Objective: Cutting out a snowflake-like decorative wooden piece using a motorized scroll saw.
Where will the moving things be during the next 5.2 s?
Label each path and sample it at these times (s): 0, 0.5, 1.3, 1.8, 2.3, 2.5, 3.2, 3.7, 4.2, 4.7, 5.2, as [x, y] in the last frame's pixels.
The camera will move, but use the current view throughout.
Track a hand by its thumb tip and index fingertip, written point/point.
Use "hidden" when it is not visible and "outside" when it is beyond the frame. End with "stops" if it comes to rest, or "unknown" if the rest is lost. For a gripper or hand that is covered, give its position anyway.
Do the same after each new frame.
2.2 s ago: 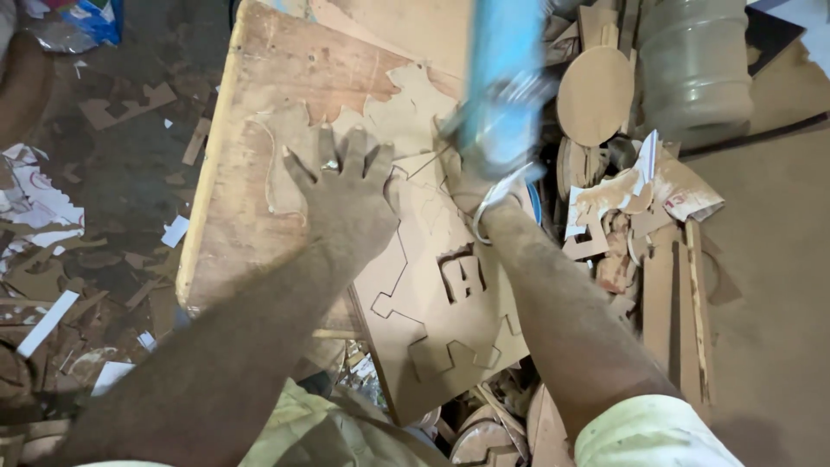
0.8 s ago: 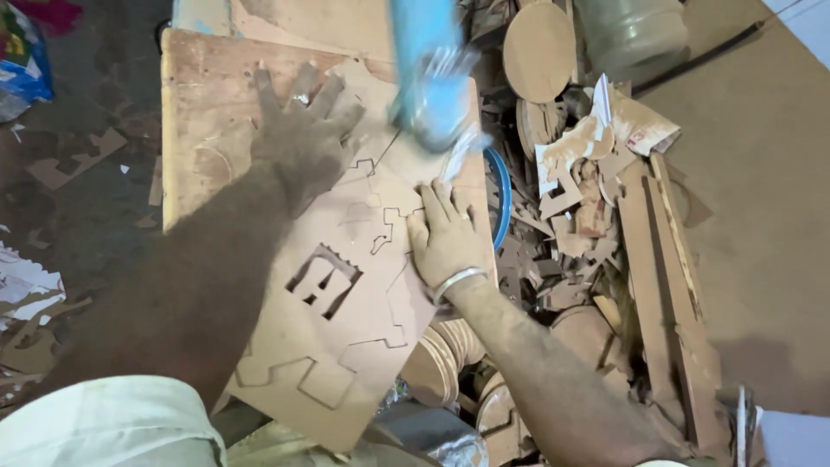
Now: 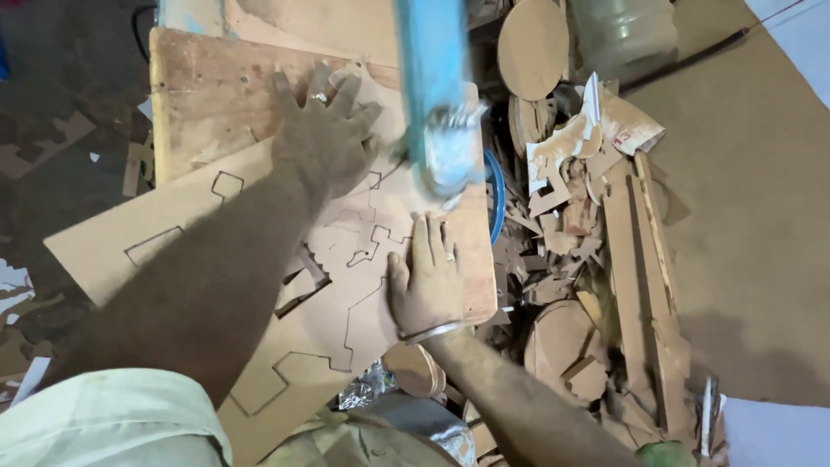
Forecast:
wooden board with snowflake-like cut pattern: [309, 266] [312, 268] [323, 267] [325, 269] [328, 269] [329, 269] [330, 270] [334, 273] [337, 281] [341, 280] [344, 278]
left hand: [378, 140]/[374, 101] [380, 139]/[376, 101] [382, 140]/[376, 104] [382, 140]/[373, 102] [386, 138]/[373, 100] [385, 136]/[372, 97] [384, 137]/[369, 97] [381, 140]/[363, 99] [375, 144]/[354, 103] [378, 138]/[356, 97] [376, 134]/[353, 96]
right hand: [395, 257]/[424, 212] [399, 260]/[416, 216] [408, 264]/[423, 220] [410, 260]/[423, 222] [413, 260]/[425, 220] [413, 259]/[425, 218] [416, 259]/[425, 217] [423, 254]/[430, 211] [427, 258]/[432, 212] [430, 254]/[432, 217] [433, 250]/[430, 215]

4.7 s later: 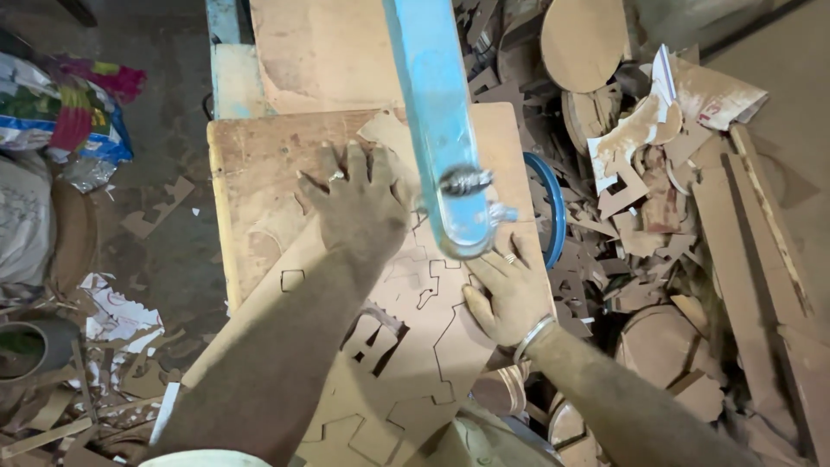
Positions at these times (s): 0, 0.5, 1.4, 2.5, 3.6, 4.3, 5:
wooden board with snowflake-like cut pattern: [381, 324] [384, 323] [373, 320] [372, 317] [372, 316] stops
left hand: [403, 181]/[379, 145] [400, 178]/[376, 144] [399, 173]/[382, 143] [396, 174]/[384, 134] [400, 172]/[384, 132] [398, 170]/[383, 128] [364, 235]/[333, 186]
right hand: [468, 291]/[466, 252] [470, 285]/[463, 251] [460, 290]/[461, 250] [461, 287]/[460, 242] [462, 283]/[460, 242] [462, 280]/[461, 239] [444, 267]/[442, 229]

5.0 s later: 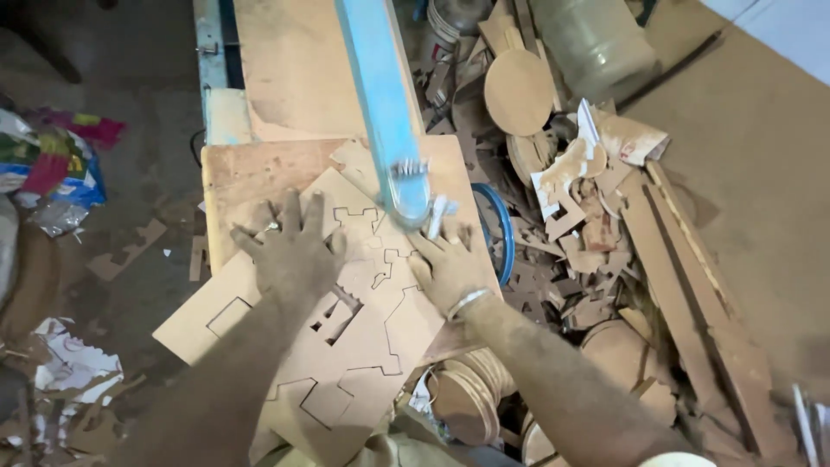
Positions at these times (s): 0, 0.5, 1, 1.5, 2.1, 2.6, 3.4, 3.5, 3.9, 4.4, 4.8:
wooden board with snowflake-like cut pattern: [342, 304] [339, 312] [332, 313] [321, 308] [315, 328] [316, 341] [305, 333] [302, 318] [308, 291] [312, 254] [312, 248]
left hand: [340, 235]/[313, 193] [344, 237]/[321, 194] [340, 238]/[320, 193] [347, 259]/[309, 222] [351, 277]/[314, 234] outside [221, 464]/[214, 466] [196, 433]/[180, 436] [267, 358]/[199, 349] [305, 298]/[264, 269] [311, 286]/[273, 249]
right hand: [410, 261]/[409, 229] [392, 227]/[403, 214] [400, 249]/[405, 248] [398, 244]/[406, 230] [330, 206]/[308, 191] [324, 213]/[311, 203] [356, 219]/[344, 198] [366, 226]/[351, 199] [411, 190]/[386, 171] [429, 187]/[411, 186] [429, 200]/[416, 216]

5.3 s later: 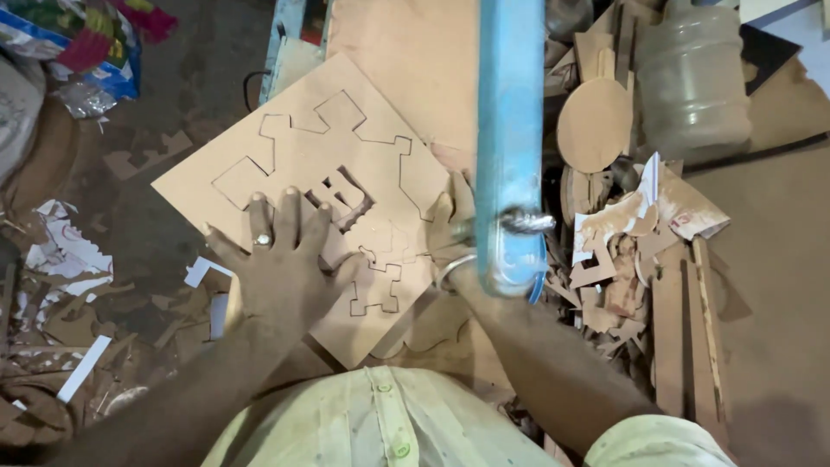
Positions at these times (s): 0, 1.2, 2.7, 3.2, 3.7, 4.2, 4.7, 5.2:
wooden board with snowflake-like cut pattern: [348, 208] [340, 204] [344, 202] [345, 219] [336, 249] [363, 253] [373, 254] [372, 255]
left hand: [355, 263]/[321, 209] [346, 257]/[314, 204] [348, 251]/[319, 199] [396, 226]/[394, 171] [427, 235]/[425, 166] [431, 224]/[414, 160] [436, 221]/[415, 160] [323, 169]/[273, 154]
right hand: [467, 199]/[454, 204] [497, 288]/[508, 288] [459, 215]/[486, 182] [436, 203]/[457, 173] [440, 187]/[444, 156] [453, 271]/[468, 243] [463, 266]/[473, 239] [461, 265]/[470, 238]

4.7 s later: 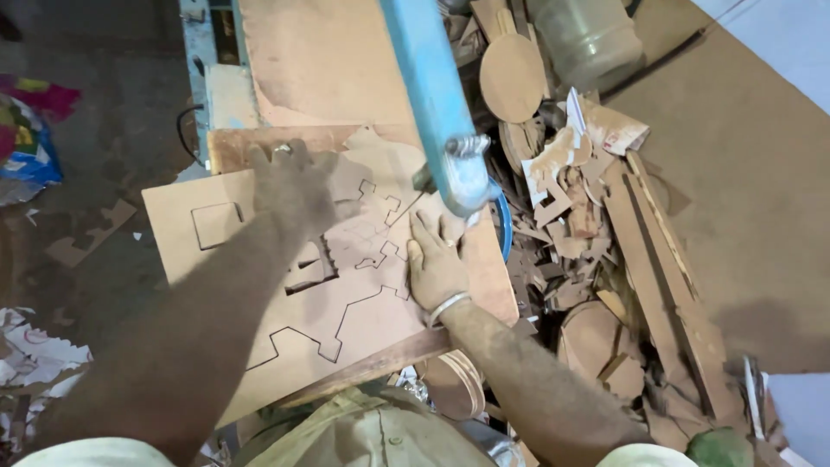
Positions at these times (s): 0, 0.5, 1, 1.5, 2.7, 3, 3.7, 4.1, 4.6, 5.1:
wooden board with snowflake-like cut pattern: [318, 262] [317, 264] [328, 286] [333, 285] [329, 292] [327, 293] [330, 293] [333, 295] stops
left hand: [368, 211]/[329, 155] [233, 193]/[177, 193] [213, 234]/[168, 253] [372, 216]/[370, 174] [364, 212]/[352, 168] [362, 209]/[348, 166] [363, 206]/[345, 164] [362, 208]/[344, 165] [358, 208]/[343, 165] [356, 212]/[341, 169]

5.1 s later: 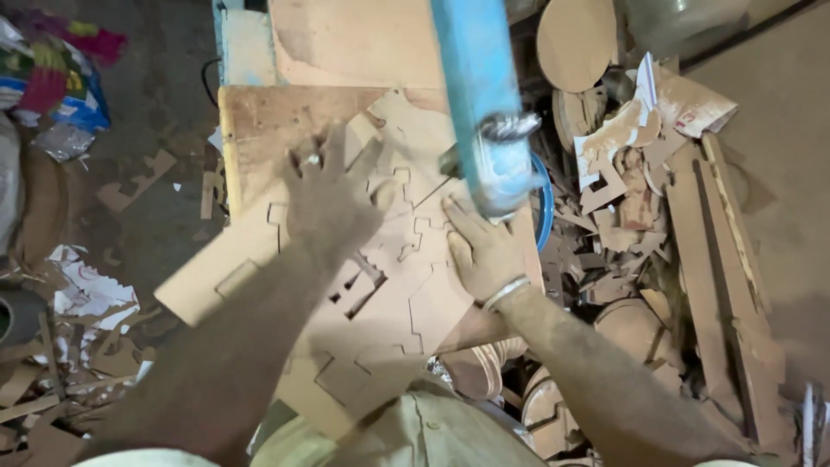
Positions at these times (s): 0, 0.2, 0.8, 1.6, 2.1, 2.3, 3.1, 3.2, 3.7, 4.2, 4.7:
left hand: [389, 187]/[376, 138] [387, 189]/[373, 141] [386, 187]/[371, 139] [388, 183]/[369, 139] [389, 180]/[368, 136] [389, 180]/[369, 137] [386, 177]/[370, 133] [387, 177]/[370, 133] [386, 169]/[371, 123] [391, 168]/[377, 124] [392, 177]/[381, 132]
right hand: [454, 237]/[446, 203] [453, 239]/[445, 207] [452, 238]/[442, 205] [451, 238]/[446, 222] [451, 239]/[446, 225] [451, 237]/[444, 224] [450, 234]/[440, 201] [450, 233]/[440, 201] [450, 221]/[439, 190] [432, 234]/[439, 195] [435, 235]/[438, 201]

